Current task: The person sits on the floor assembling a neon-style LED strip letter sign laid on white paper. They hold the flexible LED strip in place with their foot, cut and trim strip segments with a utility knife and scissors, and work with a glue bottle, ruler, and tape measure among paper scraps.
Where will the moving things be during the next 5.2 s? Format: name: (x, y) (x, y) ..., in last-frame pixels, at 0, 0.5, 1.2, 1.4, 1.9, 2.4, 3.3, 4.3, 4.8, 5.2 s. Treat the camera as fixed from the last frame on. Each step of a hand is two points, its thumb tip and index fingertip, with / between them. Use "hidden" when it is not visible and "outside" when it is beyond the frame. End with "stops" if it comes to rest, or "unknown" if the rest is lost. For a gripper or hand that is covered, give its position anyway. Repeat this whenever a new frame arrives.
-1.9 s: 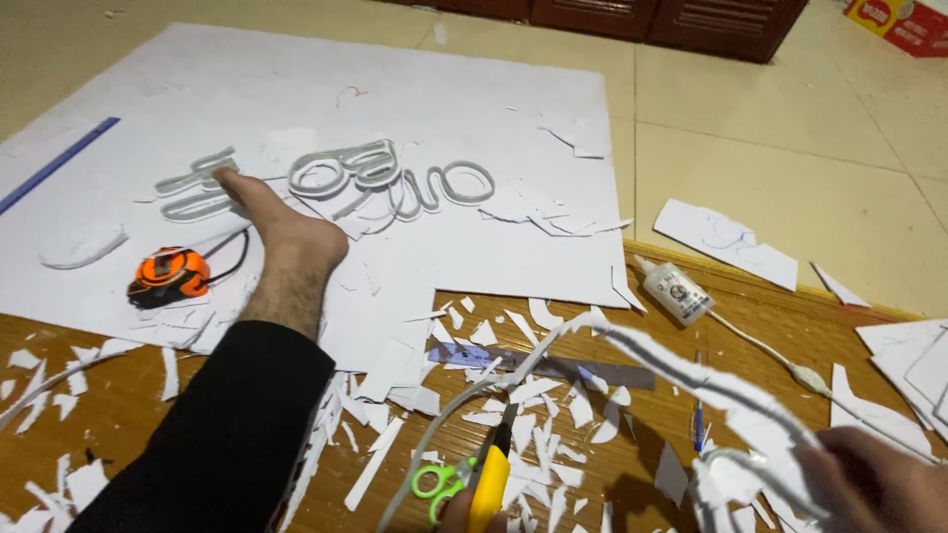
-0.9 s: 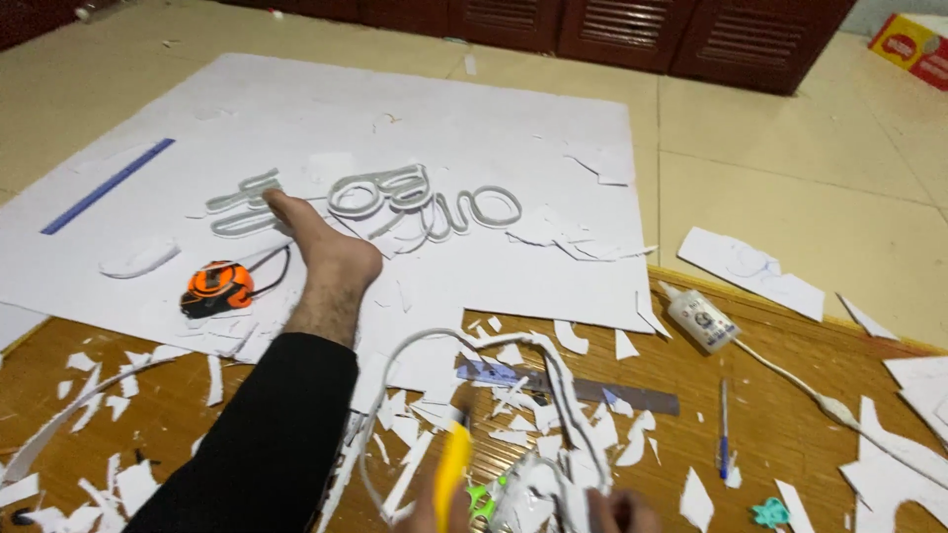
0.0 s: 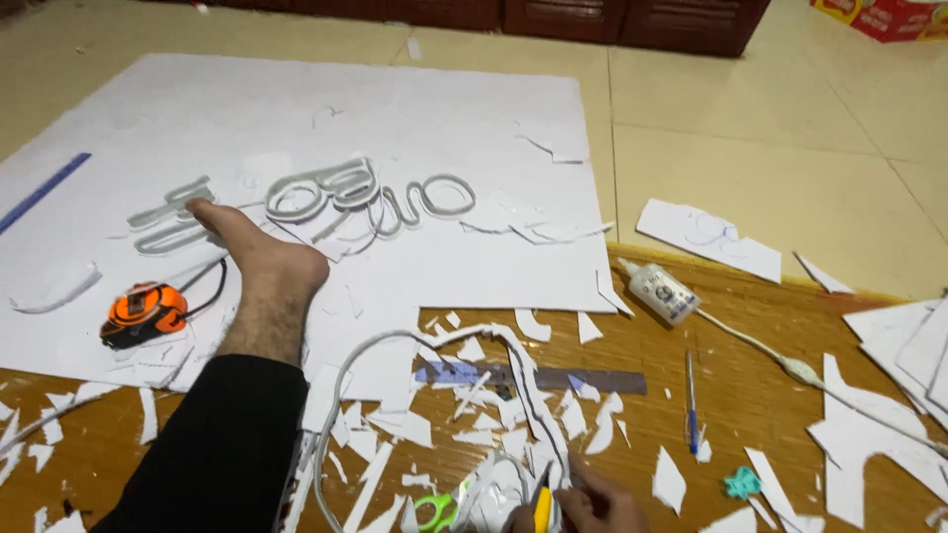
yellow utility knife: (544, 505) (553, 507) (545, 519) (545, 514) (526, 527) (528, 514) (546, 511) (524, 529) (516, 521) (519, 516)
left hand: (290, 242)/(202, 207) (207, 216)/(221, 221) (301, 231)/(211, 204) (295, 240)/(205, 202) (297, 217)/(212, 205) (201, 215)/(220, 223) (201, 220)/(222, 223) (200, 218)/(219, 218) (191, 214)/(223, 220) (263, 203)/(215, 213)
right hand: (563, 501)/(571, 462) (563, 502)/(569, 466) (557, 499)/(568, 466) (559, 499)/(568, 463) (557, 501)/(565, 467) (550, 501)/(561, 472) (558, 498)/(563, 470) (542, 501)/(555, 466) stops

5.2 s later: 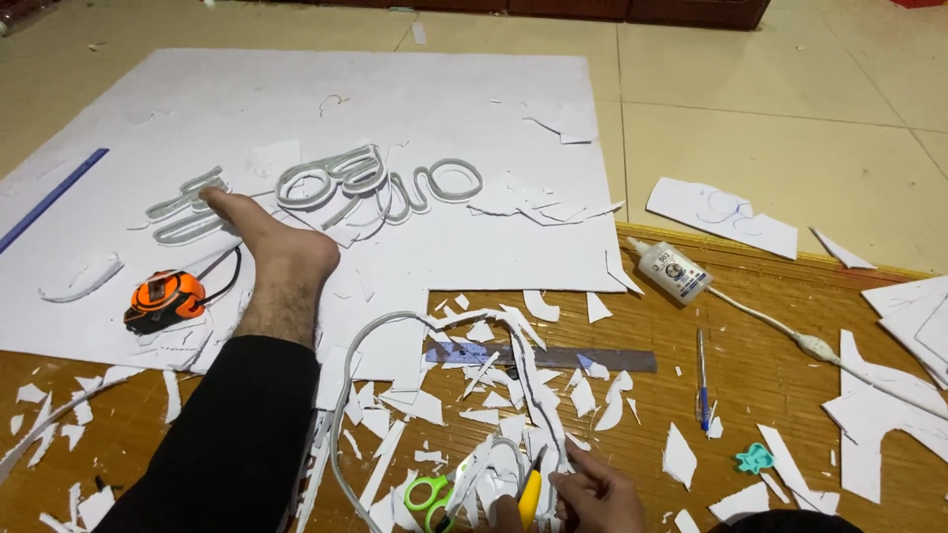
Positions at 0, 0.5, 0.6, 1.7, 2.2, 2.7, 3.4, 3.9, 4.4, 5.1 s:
yellow utility knife: (530, 496) (540, 497) (539, 502) hidden hidden hidden hidden (422, 519) (438, 481) (478, 490)
curved LED strip on white foam backing: (542, 406) (539, 407) (539, 409) (509, 424) (554, 427) (553, 428) (552, 429) (547, 424) (565, 416) (567, 416)
left hand: (267, 194)/(222, 205) (218, 205)/(229, 212) (205, 210)/(227, 213) (208, 202)/(218, 208) (197, 210)/(221, 211) (230, 190)/(215, 211) (199, 208)/(227, 213) (259, 185)/(218, 207) (196, 207)/(219, 213) (223, 192)/(227, 210)
right hand: (556, 481)/(567, 452) (555, 482)/(569, 451) (555, 486)/(568, 449) (527, 491)/(532, 469) (556, 478)/(574, 452) (558, 490)/(572, 488) (552, 481)/(563, 478) (530, 473)/(561, 479) (522, 497)/(587, 448) (581, 463)/(581, 486)

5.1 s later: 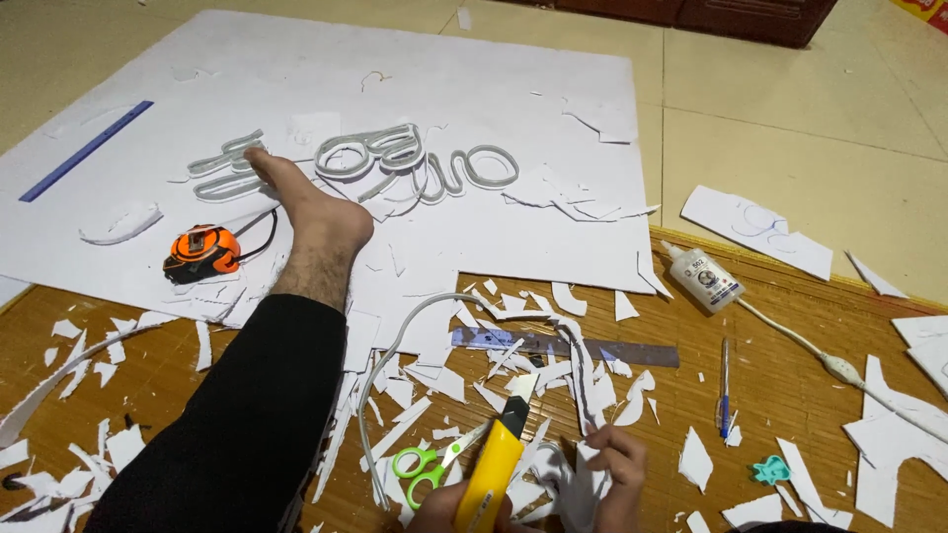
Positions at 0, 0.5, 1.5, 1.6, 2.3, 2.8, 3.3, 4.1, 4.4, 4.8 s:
yellow utility knife: (492, 471) (485, 475) (502, 470) (492, 468) (490, 468) (494, 471) (481, 464) (482, 472) (479, 474) (459, 464)
left hand: (278, 154)/(274, 173) (246, 163)/(269, 176) (252, 169)/(273, 177) (254, 170)/(272, 179) (247, 170)/(268, 177) (245, 173)/(272, 180) (249, 168)/(269, 177) (256, 169)/(270, 177) (257, 170)/(272, 181) (249, 173)/(269, 178)
right hand: (592, 457)/(589, 480) (548, 478)/(560, 472) (578, 485)/(601, 494) (578, 487)/(601, 495) (583, 487)/(603, 475) (580, 490)/(602, 472) (582, 463)/(594, 450) (596, 488)/(578, 447) (593, 494)/(579, 449) (581, 490)/(561, 463)

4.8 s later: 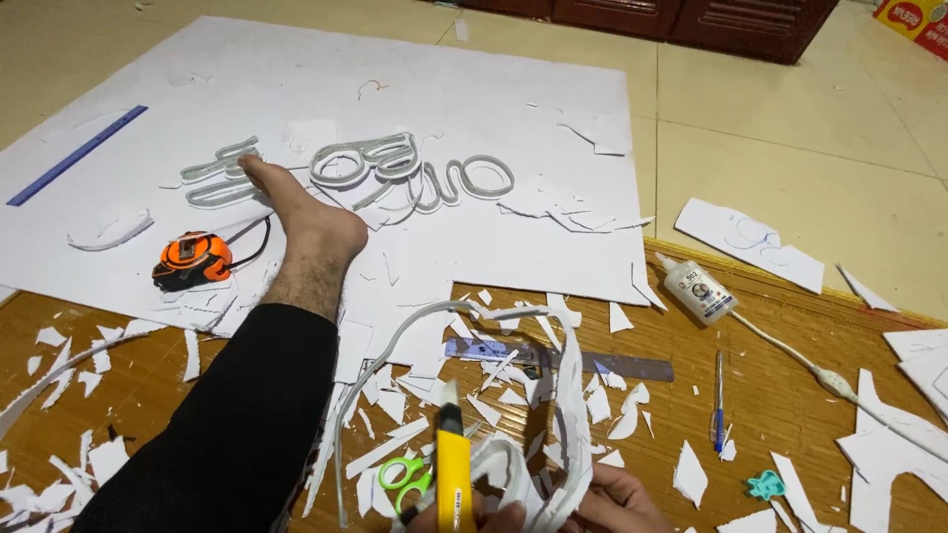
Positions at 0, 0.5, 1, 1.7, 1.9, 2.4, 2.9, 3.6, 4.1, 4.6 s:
yellow utility knife: (452, 471) (441, 464) (447, 474) (512, 497) (514, 496) (525, 497) (487, 510) (498, 517) (500, 518) (489, 530)
curved LED strip on white foam backing: (572, 415) (560, 427) (538, 435) (538, 433) (538, 434) (543, 430) (533, 441) stops
left hand: (244, 175)/(264, 181) (289, 156)/(266, 180) (242, 173)/(263, 181) (281, 162)/(263, 179) (240, 172)/(261, 181) stops
right hand: (575, 497)/(555, 470) (563, 520)/(579, 516) (595, 488)/(592, 472) (542, 488)/(546, 494) (541, 486)/(546, 487) (545, 478)/(552, 475) (527, 509)/(532, 519) (528, 503)/(539, 496) (525, 500)/(539, 498) (522, 491)/(536, 490)

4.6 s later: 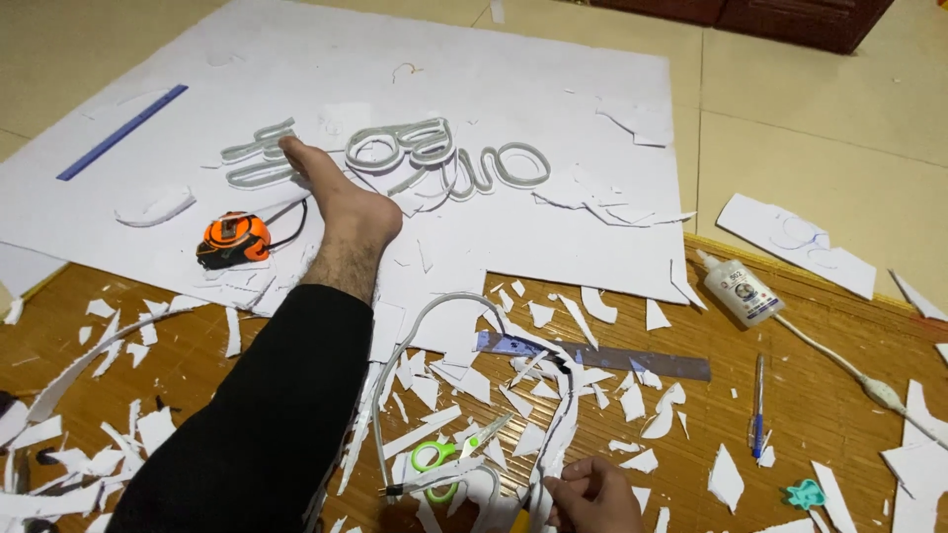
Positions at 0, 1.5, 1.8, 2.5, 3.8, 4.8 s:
left hand: (282, 153)/(299, 164) (274, 148)/(307, 164) (273, 147)/(293, 162) (305, 153)/(294, 159) (281, 155)/(299, 167) (281, 149)/(298, 158)

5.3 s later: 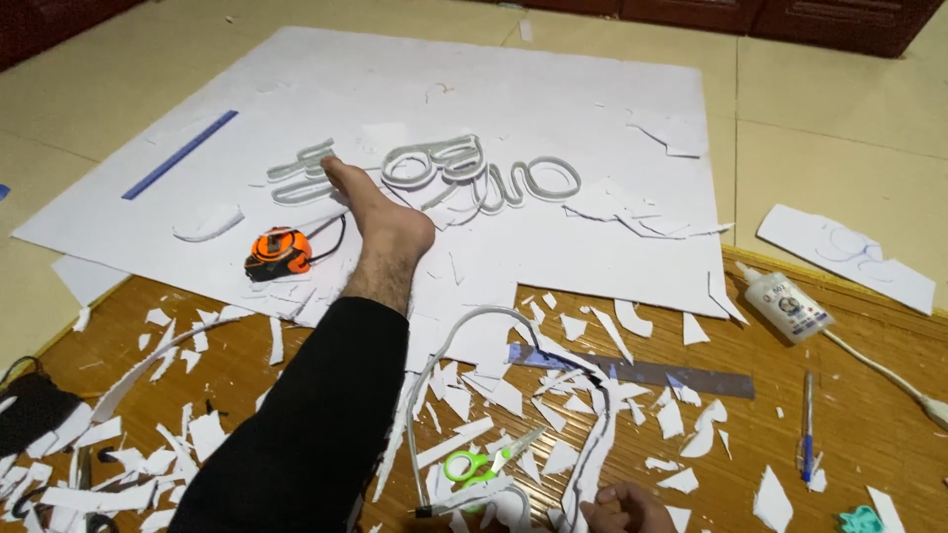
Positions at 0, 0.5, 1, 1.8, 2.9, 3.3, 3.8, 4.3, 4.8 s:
curved LED strip on white foam backing: (595, 447) (591, 459) (598, 454) (600, 456) (603, 460) (605, 465) (601, 469) (589, 457) (594, 452)
left hand: (325, 171)/(338, 182) (352, 173)/(339, 180) (332, 176)/(331, 180) (333, 173)/(330, 179) (318, 171)/(338, 186) (323, 175)/(338, 184) (325, 179)/(338, 185) (367, 190)/(330, 176) (320, 179)/(335, 186)
right hand: (592, 513)/(602, 507) (617, 504)/(602, 510) (622, 495)/(606, 505) (628, 504)/(608, 510) (627, 514)/(611, 518) (635, 511)/(613, 524) (625, 514)/(615, 522) outside/(597, 509) (592, 520)/(602, 505)

